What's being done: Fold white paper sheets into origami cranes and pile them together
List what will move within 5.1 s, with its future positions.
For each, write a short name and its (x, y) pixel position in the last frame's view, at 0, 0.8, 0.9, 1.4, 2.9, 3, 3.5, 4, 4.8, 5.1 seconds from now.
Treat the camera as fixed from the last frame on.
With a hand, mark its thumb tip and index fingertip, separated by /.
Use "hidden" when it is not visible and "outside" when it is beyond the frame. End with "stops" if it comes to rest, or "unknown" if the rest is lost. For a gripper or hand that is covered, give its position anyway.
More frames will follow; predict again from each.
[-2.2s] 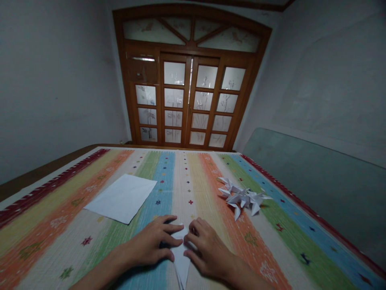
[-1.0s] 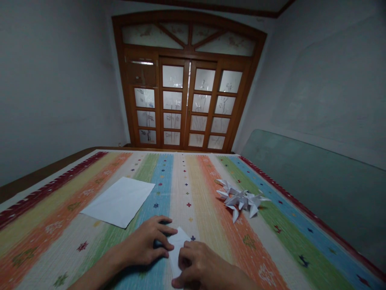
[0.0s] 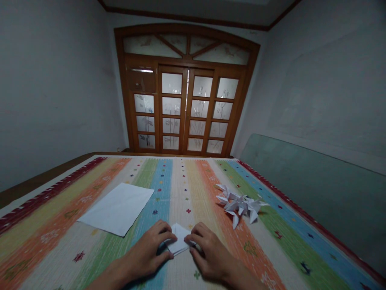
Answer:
partly folded white paper crane: (179, 240) (180, 240) (181, 239) (181, 243) (181, 247) (181, 246) (180, 245) (184, 241) (180, 250) (180, 251)
left hand: (170, 257)/(177, 245) (172, 247)/(176, 249) (171, 253)/(177, 249) (172, 242)/(177, 237) (171, 245)/(173, 232) (171, 245)/(174, 232) (171, 245)/(175, 223) (170, 240)/(177, 240) (167, 240)/(176, 249) (165, 251)/(176, 253)
right hand: (193, 252)/(184, 245) (187, 252)/(186, 248) (186, 253)/(186, 249) (192, 242)/(186, 241) (190, 247)/(188, 234) (192, 247)/(188, 234) (191, 245)/(189, 235) (199, 238)/(193, 235) (194, 247)/(184, 250) (195, 258)/(181, 254)

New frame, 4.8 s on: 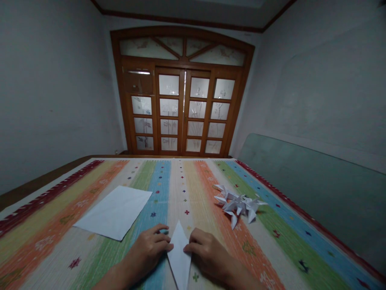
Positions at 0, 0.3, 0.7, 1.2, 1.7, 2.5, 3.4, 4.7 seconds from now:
partly folded white paper crane: (179, 253) (179, 254) (179, 254) (179, 254) (179, 256) (179, 252) (180, 250) (182, 246)
left hand: (165, 242)/(175, 252) (163, 254)/(175, 256) (169, 254)/(172, 259) (170, 246)/(167, 251) (170, 247)/(179, 244) (170, 251)/(177, 240) (173, 250)/(174, 251) (179, 256)/(179, 243)
right hand: (193, 249)/(183, 253) (194, 261)/(180, 256) (189, 255)/(184, 256) (189, 245)/(182, 236) (189, 244)/(183, 243) (187, 251)/(185, 240) (190, 249)/(185, 244) (191, 241)/(193, 238)

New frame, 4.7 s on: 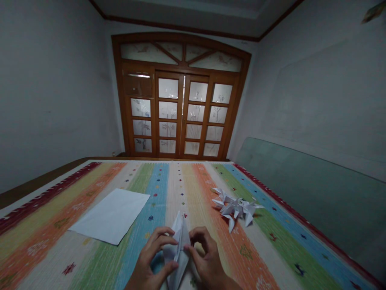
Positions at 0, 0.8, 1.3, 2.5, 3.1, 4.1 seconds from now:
partly folded white paper crane: (179, 250) (169, 240) (170, 235) (173, 242) (172, 241) (182, 242)
left hand: (177, 261)/(177, 248) (172, 253)/(168, 232) (165, 249)/(168, 252) (165, 260)/(169, 268) (171, 266)/(180, 258) (169, 264)/(174, 249)
right hand: (188, 245)/(190, 242) (182, 255)/(180, 250) (188, 252)/(182, 250) (194, 248)/(190, 242) (190, 249)/(185, 248) (183, 249)/(179, 245)

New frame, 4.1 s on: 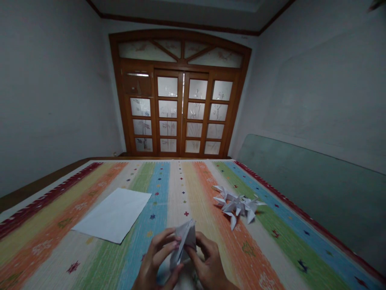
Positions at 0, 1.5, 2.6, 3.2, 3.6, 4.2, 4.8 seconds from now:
partly folded white paper crane: (184, 240) (183, 246) (181, 251) (175, 235) (175, 235) (177, 239) (179, 242)
left hand: (172, 262)/(176, 247) (174, 239)/(178, 238) (180, 245)/(176, 255) (172, 236)/(167, 238) (175, 242)/(174, 243) (176, 244)/(178, 245) (175, 241)/(176, 240)
right hand: (185, 247)/(182, 243) (186, 236)/(193, 230) (181, 249)/(183, 243) (179, 250)/(186, 254) (184, 250)/(189, 251) (179, 250)/(181, 232) (183, 250)/(180, 250)

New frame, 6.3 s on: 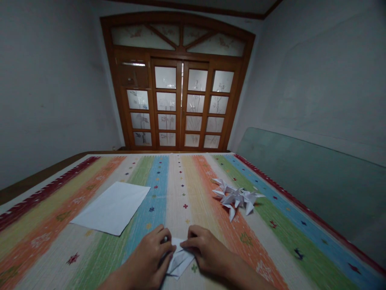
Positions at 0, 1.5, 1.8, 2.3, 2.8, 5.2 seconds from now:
left hand: (171, 252)/(176, 256) (174, 260)/(176, 260) (173, 262)/(179, 263) (174, 260)/(178, 262) (169, 260)/(178, 260) (174, 267)/(178, 272)
right hand: (190, 252)/(179, 253) (184, 257)/(184, 255) (185, 256)/(184, 255) (186, 255)/(185, 257) (185, 257)/(184, 256) (188, 268)/(182, 253)

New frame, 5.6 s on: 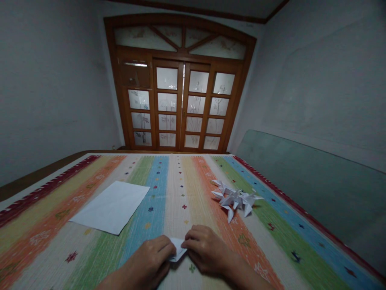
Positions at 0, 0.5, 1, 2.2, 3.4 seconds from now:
partly folded white paper crane: (177, 249) (172, 243) (171, 251) (171, 255) (175, 256)
left hand: (164, 261)/(174, 262) (169, 235)/(170, 236) (167, 241)/(166, 244) (167, 244)/(169, 245) (169, 248)/(174, 249)
right hand: (189, 251)/(182, 251) (186, 235)/(183, 244) (186, 241)/(184, 244) (177, 244)/(176, 243) (190, 241)/(184, 245)

